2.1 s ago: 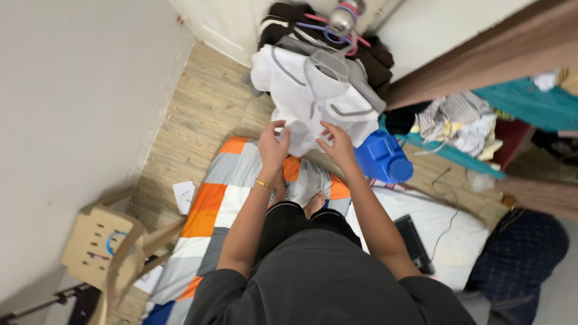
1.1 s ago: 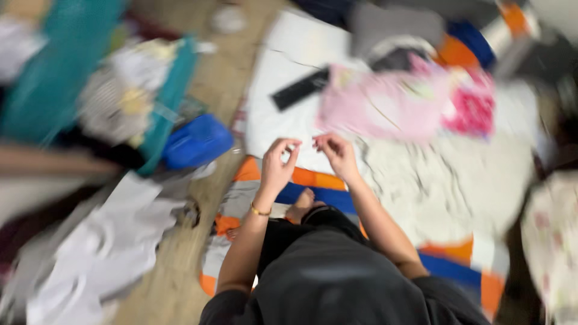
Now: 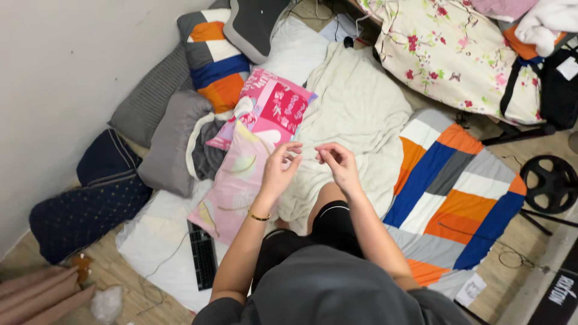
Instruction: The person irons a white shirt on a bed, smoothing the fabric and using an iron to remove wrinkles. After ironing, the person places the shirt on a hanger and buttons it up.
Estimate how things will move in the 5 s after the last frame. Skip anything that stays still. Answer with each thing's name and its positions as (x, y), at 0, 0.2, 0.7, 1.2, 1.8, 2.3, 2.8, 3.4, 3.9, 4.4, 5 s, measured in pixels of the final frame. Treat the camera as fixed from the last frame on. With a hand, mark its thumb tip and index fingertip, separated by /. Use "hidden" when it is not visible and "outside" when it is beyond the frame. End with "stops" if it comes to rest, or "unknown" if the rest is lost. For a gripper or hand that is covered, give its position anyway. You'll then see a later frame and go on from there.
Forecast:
iron power cord with white plug: hidden hidden hidden hidden (394, 16) (394, 16) (372, 13) outside outside outside outside
left hand: (302, 160)/(301, 147) (326, 125)/(327, 114) (360, 30)/(357, 23) outside outside (295, 13)/(295, 11) (300, 20)/(300, 17) outside outside outside outside
right hand: (323, 151)/(318, 149) (354, 114)/(350, 112) (379, 17)/(374, 19) outside outside (313, 25)/(321, 21) (305, 17)/(304, 17) outside outside (352, 18)/(349, 12) (367, 12)/(367, 14)

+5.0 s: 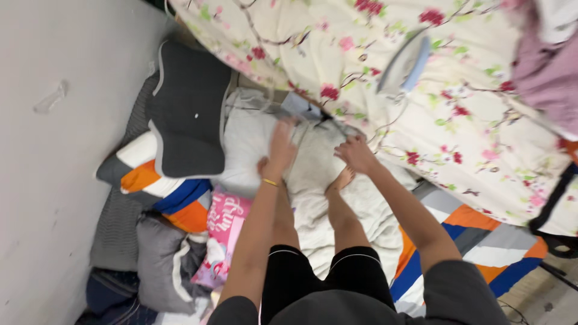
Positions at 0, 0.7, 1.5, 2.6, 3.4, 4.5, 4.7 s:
iron power cord with white plug: (316, 122) (400, 181) (529, 240) (530, 240) (496, 188) (508, 79) (482, 79)
left hand: (292, 143)/(293, 119) (373, 140)/(377, 152) (501, 212)/(484, 198) (543, 218)/(517, 206) (497, 169)/(512, 166) (441, 110)/(443, 104) (431, 101)/(432, 96)
right hand: (337, 156)/(337, 152) (398, 185)/(383, 180) (523, 232)/(514, 240) (530, 238)/(499, 241) (485, 176)/(472, 180) (472, 79)/(454, 89) (435, 83)/(429, 100)

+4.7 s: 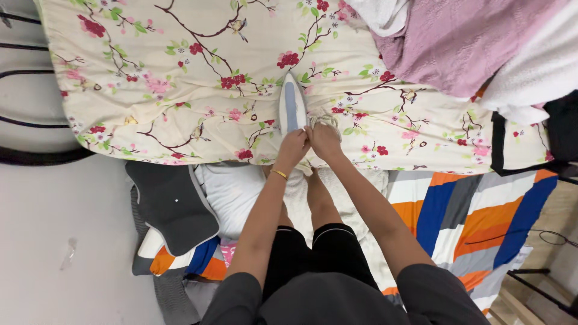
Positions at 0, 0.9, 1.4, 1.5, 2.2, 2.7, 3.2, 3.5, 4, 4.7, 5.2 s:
white and blue clothes iron: (292, 105) (289, 93) (289, 97) (289, 96) (288, 96) (290, 99) (330, 141) (414, 208) outside outside outside
iron power cord with white plug: (322, 125) (304, 111) (302, 113) (301, 112) (291, 114) (293, 124) (317, 163) (371, 203) (487, 303) outside outside
left hand: (309, 142)/(307, 139) (305, 109)/(301, 94) (300, 114)/(282, 108) (295, 112)/(283, 107) (292, 115)/(280, 104) (293, 125)/(283, 110) (320, 177)/(325, 151) (381, 231)/(392, 213) outside outside outside
right hand: (306, 124)/(316, 133) (301, 117)/(302, 110) (302, 114)/(308, 112) (300, 114)/(307, 109) (298, 112)/(297, 104) (296, 115)/(301, 103) (327, 152)/(331, 149) (397, 221)/(402, 213) (542, 323)/(547, 318) outside outside

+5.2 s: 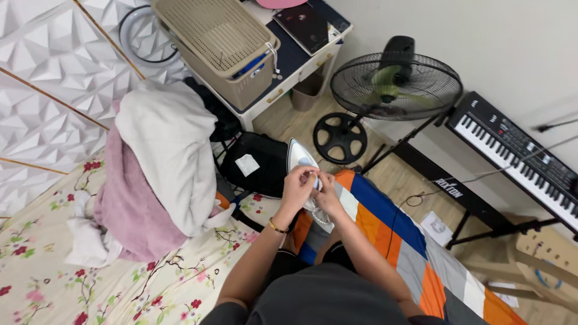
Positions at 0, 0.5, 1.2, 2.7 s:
white and blue clothes iron: (303, 164) (300, 89) (291, 36) (321, 37)
iron power cord with white plug: (317, 209) (299, 127) (282, 68) (282, 68)
left hand: (314, 174)/(316, 169) (309, 120)/(305, 112) (304, 76)/(290, 69) (364, 160)/(365, 150)
right hand: (311, 190)/(315, 173) (301, 115)/(305, 107) (282, 62)/(293, 55) (373, 159)/(376, 153)

